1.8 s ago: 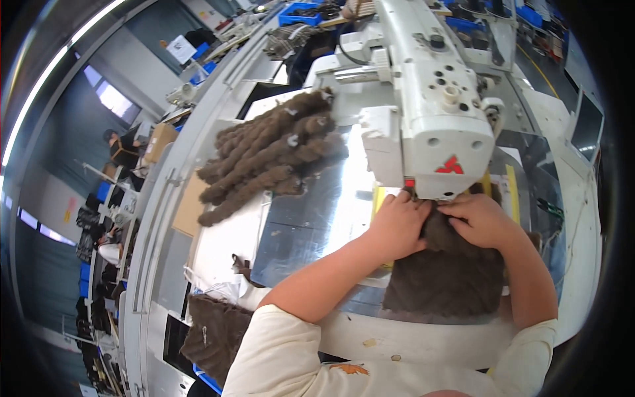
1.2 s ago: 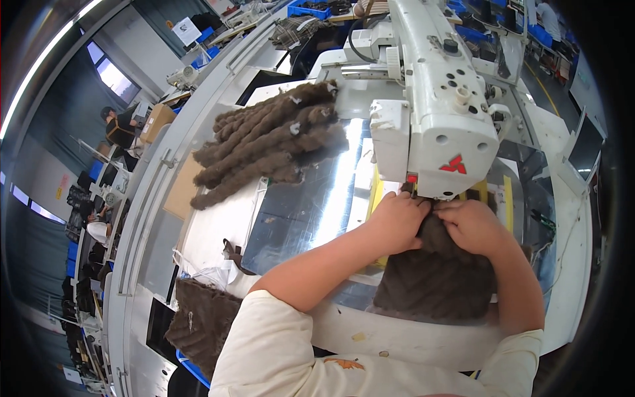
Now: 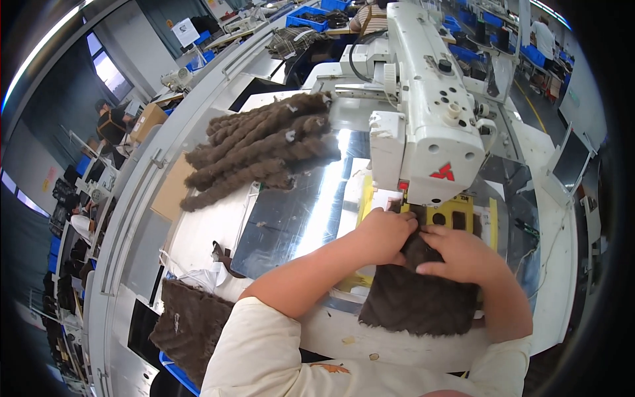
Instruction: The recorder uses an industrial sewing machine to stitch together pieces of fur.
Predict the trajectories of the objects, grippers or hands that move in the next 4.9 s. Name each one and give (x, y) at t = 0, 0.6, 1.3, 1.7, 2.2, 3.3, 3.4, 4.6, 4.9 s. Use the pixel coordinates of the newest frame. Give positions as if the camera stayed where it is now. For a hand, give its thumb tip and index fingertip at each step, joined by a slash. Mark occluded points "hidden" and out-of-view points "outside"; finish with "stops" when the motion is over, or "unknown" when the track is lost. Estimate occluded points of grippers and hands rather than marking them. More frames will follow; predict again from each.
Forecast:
green thread snips: (526, 227) (526, 227) (526, 227) (526, 227) (526, 227) (526, 227) (526, 227) (494, 243) (479, 250)
brown fur strip: (418, 248) (454, 264) (428, 271) (423, 257) (425, 256) (431, 268) (430, 267) (419, 258) (418, 256)
brown fur panel: (419, 292) (422, 294) (383, 290) (422, 285) stops
left hand: (396, 264)/(405, 228) (429, 286)/(432, 239) (425, 293)/(426, 262) (413, 279)/(421, 258) (405, 252)/(411, 239) (430, 283)/(434, 275) (429, 283)/(434, 274) (421, 263)/(428, 245) (419, 261)/(425, 243)
right hand: (422, 266)/(425, 243) (490, 289)/(498, 280) (471, 271)/(477, 261) (451, 272)/(458, 242) (438, 269)/(444, 248) (445, 278)/(454, 267) (446, 277)/(453, 266) (472, 252)/(481, 246) (462, 261)/(475, 256)

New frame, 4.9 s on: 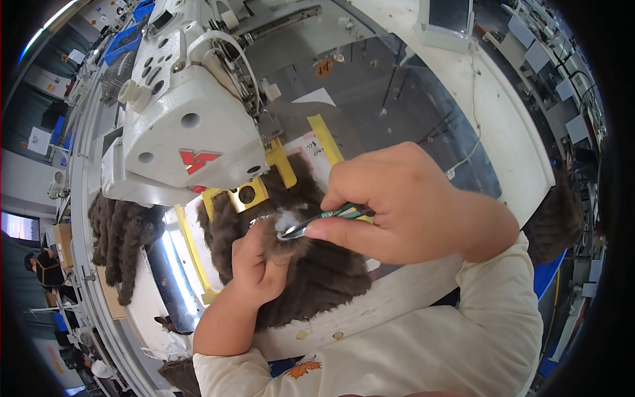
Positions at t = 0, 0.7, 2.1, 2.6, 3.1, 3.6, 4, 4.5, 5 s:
green thread snips: (332, 213) (337, 224) (357, 220) (355, 225) (353, 224) (326, 234) (361, 215) (342, 229) (334, 229)
brown fur strip: (285, 237) (289, 243) (298, 254) (298, 254) (295, 254) stops
left hand: (290, 242)/(284, 217) (295, 249)/(288, 225) (304, 249)/(291, 243) (303, 248)/(294, 230) (300, 249)/(294, 233) (292, 254)/(292, 238) (302, 251)/(294, 241) (299, 251)/(290, 242) (308, 254)/(292, 248)
right hand: (322, 234)/(345, 210) (321, 238)/(351, 221) (346, 238)/(379, 216) (346, 242)/(379, 218) (342, 241)/(375, 219) (334, 249)/(362, 227) (352, 233)/(385, 211) (344, 245)/(374, 222) (339, 243)/(368, 223)

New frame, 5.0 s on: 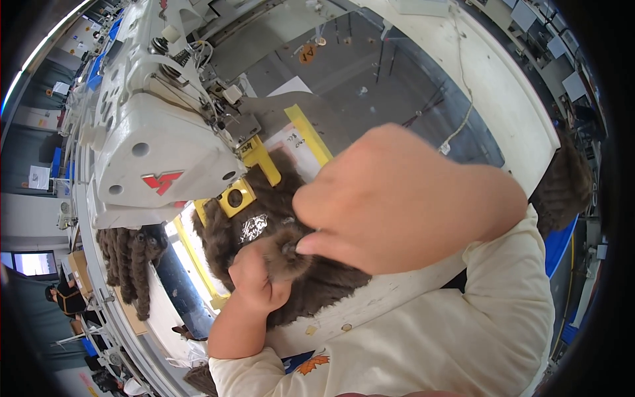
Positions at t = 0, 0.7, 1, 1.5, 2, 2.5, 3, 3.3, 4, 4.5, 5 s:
green thread snips: (311, 231) (316, 229) (316, 232) (316, 235) (330, 165) (338, 120) (343, 92) (355, 90) (379, 88) stops
brown fur strip: (284, 256) (286, 259) (284, 260) (274, 254) (274, 256) (278, 256) (280, 239) (287, 239) (302, 215) (295, 228) (290, 228)
brown fur panel: (309, 276) (309, 276) (309, 276) (309, 276) (309, 276) (309, 276) (309, 276) (309, 276) (309, 276) (260, 278) (274, 258)
left hand: (301, 251)/(282, 249) (309, 251)/(285, 251) (304, 253)/(286, 244) (275, 256)/(262, 228) (283, 249)/(271, 240) (295, 247)/(276, 240) (284, 240)/(284, 229) (294, 248)/(287, 237) (288, 233)/(288, 199) (262, 220)/(269, 192) (262, 210)/(265, 201)
right hand: (323, 242)/(350, 218) (319, 242)/(350, 213) (315, 246)/(342, 220) (317, 250)/(352, 221) (310, 249)/(341, 223) (319, 238)/(350, 214) (343, 106)/(355, 91) (331, 152)/(317, 117) (295, 177)/(295, 163) (266, 174)/(276, 155) (269, 171)/(278, 156)

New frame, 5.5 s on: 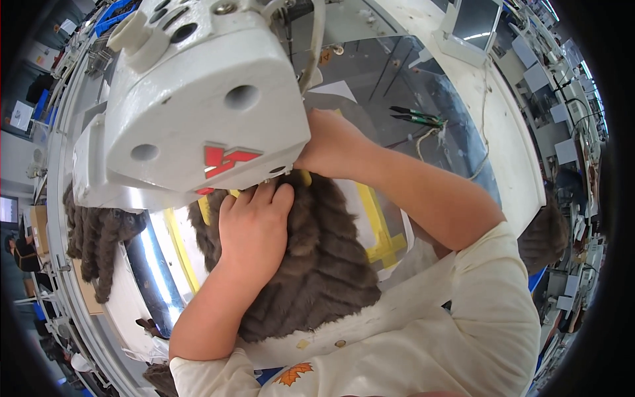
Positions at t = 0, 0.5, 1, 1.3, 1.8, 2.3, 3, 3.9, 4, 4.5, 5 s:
brown fur strip: (301, 235) (301, 228) (297, 222) (297, 225) (314, 211) (318, 212) (311, 228) (294, 221) (291, 221) (287, 225) (286, 223)
brown fur panel: (308, 272) (302, 288) (306, 291) (299, 288) (288, 289) (288, 291) (308, 288) (288, 278) (287, 280) (297, 287) (301, 282)
left hand: (274, 207)/(279, 202) (276, 201)/(280, 195) (278, 201)/(280, 194) (276, 203)/(279, 193) (287, 199)/(287, 190) (293, 203)/(295, 193) (279, 229)/(296, 195) (258, 218)/(275, 183) (257, 217)/(274, 182) (261, 216)/(270, 189) (258, 214)/(269, 190)
right hand: (290, 162)/(299, 152) (316, 182)/(301, 176) (318, 190)/(318, 187) (314, 194)/(314, 191) (321, 179)/(321, 178) (327, 172)/(320, 175) (325, 171)/(303, 173) (307, 142)/(280, 144) (306, 140)/(276, 142) (317, 191)/(292, 186) (310, 195)/(300, 192)

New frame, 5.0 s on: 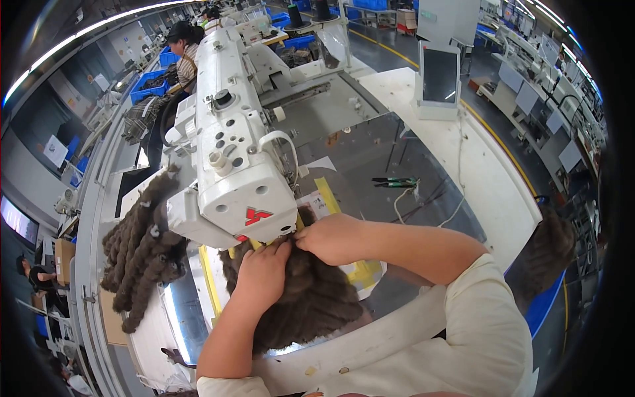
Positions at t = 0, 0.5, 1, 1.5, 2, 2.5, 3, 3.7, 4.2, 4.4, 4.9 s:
brown fur strip: (298, 272) (312, 278) (324, 274) (323, 277) (345, 259) (358, 254) (360, 272) (362, 276) stops
brown fur panel: (302, 300) (306, 309) (310, 312) (306, 313) (335, 303) (349, 301) stops
left hand: (276, 265)/(284, 247) (291, 271)/(294, 256) (305, 279)/(305, 257) (301, 279)/(301, 255) (337, 290)/(323, 275) (351, 293)/(333, 283) (368, 317)/(340, 298) (370, 309)/(348, 303) (360, 311)/(349, 306) (356, 312)/(349, 307) (365, 313)/(350, 307)
right hand: (315, 250)/(309, 249) (327, 255)/(324, 256) (335, 253)/(328, 251) (333, 258)/(326, 251) (364, 245)/(358, 238) (375, 236)/(373, 230) (344, 259)/(342, 253) stops

